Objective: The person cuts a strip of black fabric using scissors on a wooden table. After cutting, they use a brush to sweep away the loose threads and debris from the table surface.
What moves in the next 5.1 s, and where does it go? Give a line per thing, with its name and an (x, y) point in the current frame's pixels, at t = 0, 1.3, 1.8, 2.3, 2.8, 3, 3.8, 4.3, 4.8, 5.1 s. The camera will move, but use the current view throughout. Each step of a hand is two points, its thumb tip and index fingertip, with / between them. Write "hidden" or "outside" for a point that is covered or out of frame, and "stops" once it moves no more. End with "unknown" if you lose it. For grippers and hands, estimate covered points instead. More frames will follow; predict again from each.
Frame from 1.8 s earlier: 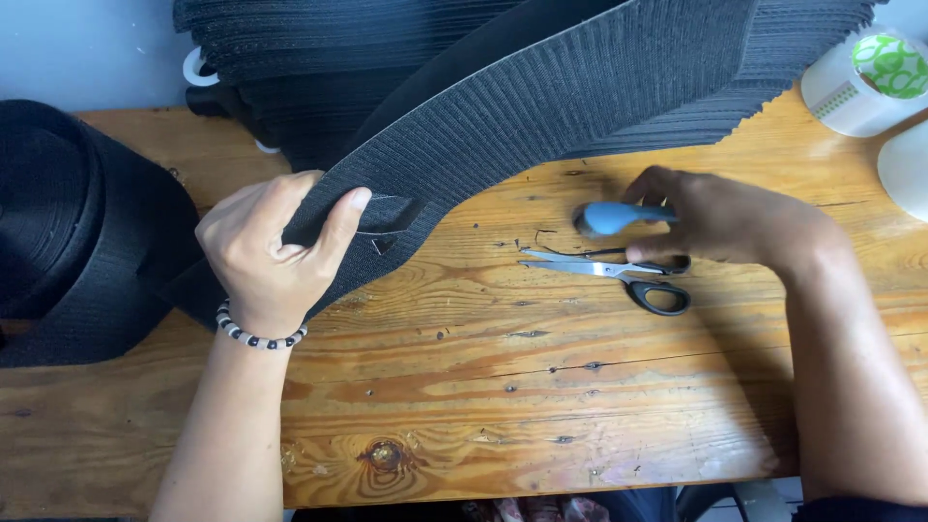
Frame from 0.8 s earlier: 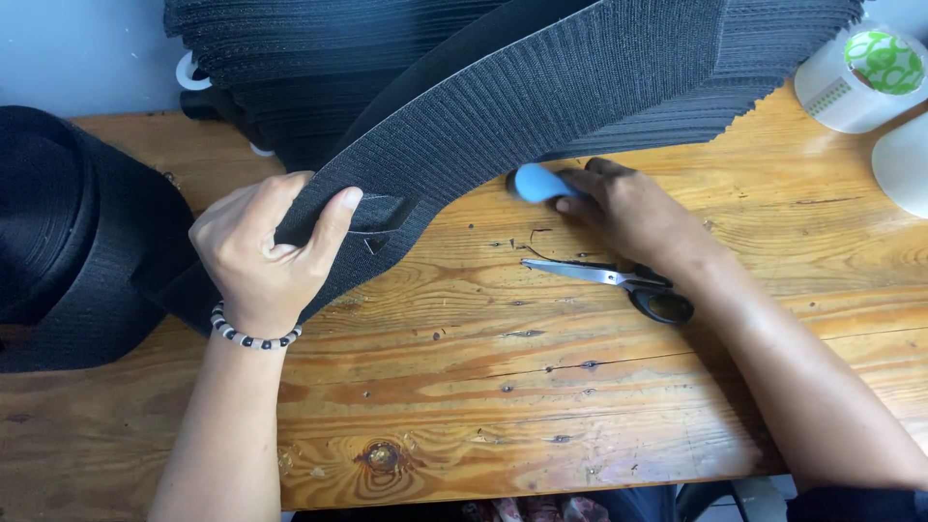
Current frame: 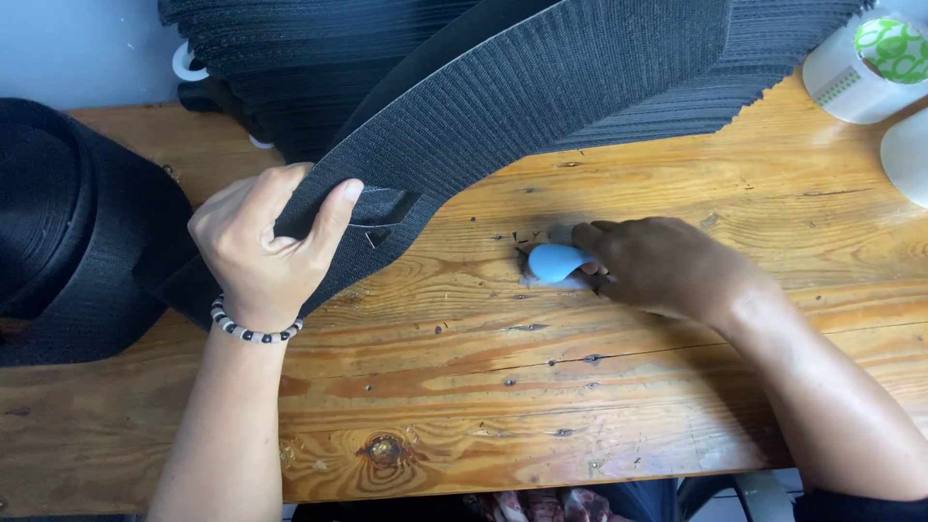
black fabric strip with logo: (406, 184) (408, 185) (408, 184) (411, 189) (416, 189) (427, 197) (451, 239) (474, 256) (494, 251) (533, 225)
light blue brush: (566, 261) (565, 221) (537, 232) (484, 238) (573, 368) (594, 464) (729, 136) (751, 150) stops
black-handled scissors: (583, 280) (649, 171) stops
left hand: (352, 180)/(321, 181) (354, 180)/(321, 185) (357, 182)/(319, 184) (355, 183)/(321, 186) (362, 186)/(328, 191) (372, 193)/(343, 198) (422, 220)/(389, 227) (466, 249)/(441, 242) (448, 264)/(420, 227) (345, 252)/(333, 218)
right hand: (599, 282)/(557, 234) (595, 230)/(563, 201) (552, 234)/(518, 215) (477, 282)/(466, 220) (600, 352)/(574, 363) (632, 452)/(597, 456) (769, 142)/(758, 128) (702, 241)/(670, 197) (705, 216)/(705, 203) (749, 208)/(749, 188)

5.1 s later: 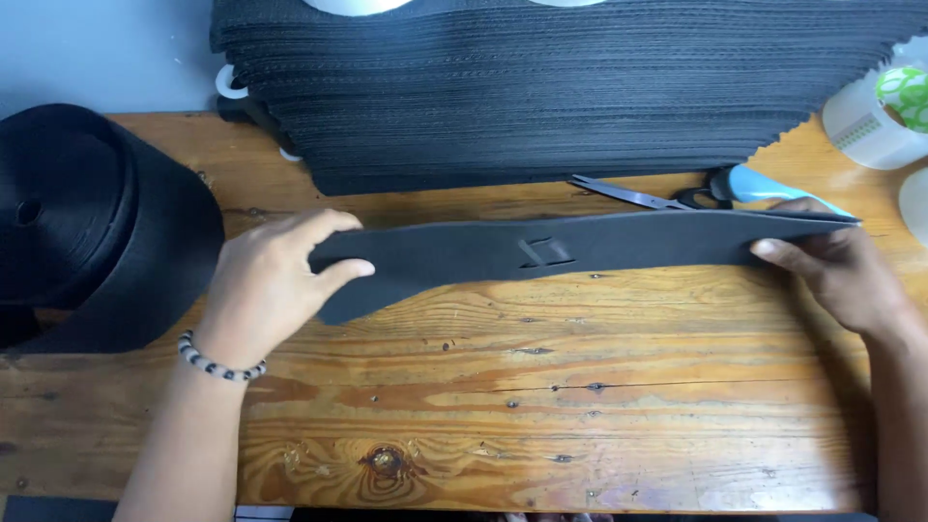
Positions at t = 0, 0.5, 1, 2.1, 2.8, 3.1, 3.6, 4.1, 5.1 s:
black fabric strip with logo: (545, 249) (551, 242) (564, 237) (561, 226) (563, 226) (564, 230) (563, 236) (560, 239) (514, 266)
left hand: (364, 265)/(354, 232) (336, 242)/(316, 243) (339, 251)/(321, 256) (339, 246)/(314, 257) (344, 247)/(303, 264) (343, 251)/(313, 266) (344, 257)/(312, 269) (343, 262)/(311, 272) (298, 282)/(260, 295)
right hand: (762, 246)/(763, 226) (776, 265)/(787, 254) (784, 253)/(788, 240) (775, 237)/(773, 196) (776, 237)/(776, 191) (776, 246)/(773, 211) (773, 251)/(769, 202) (772, 251)/(771, 200) (740, 275)/(716, 268)

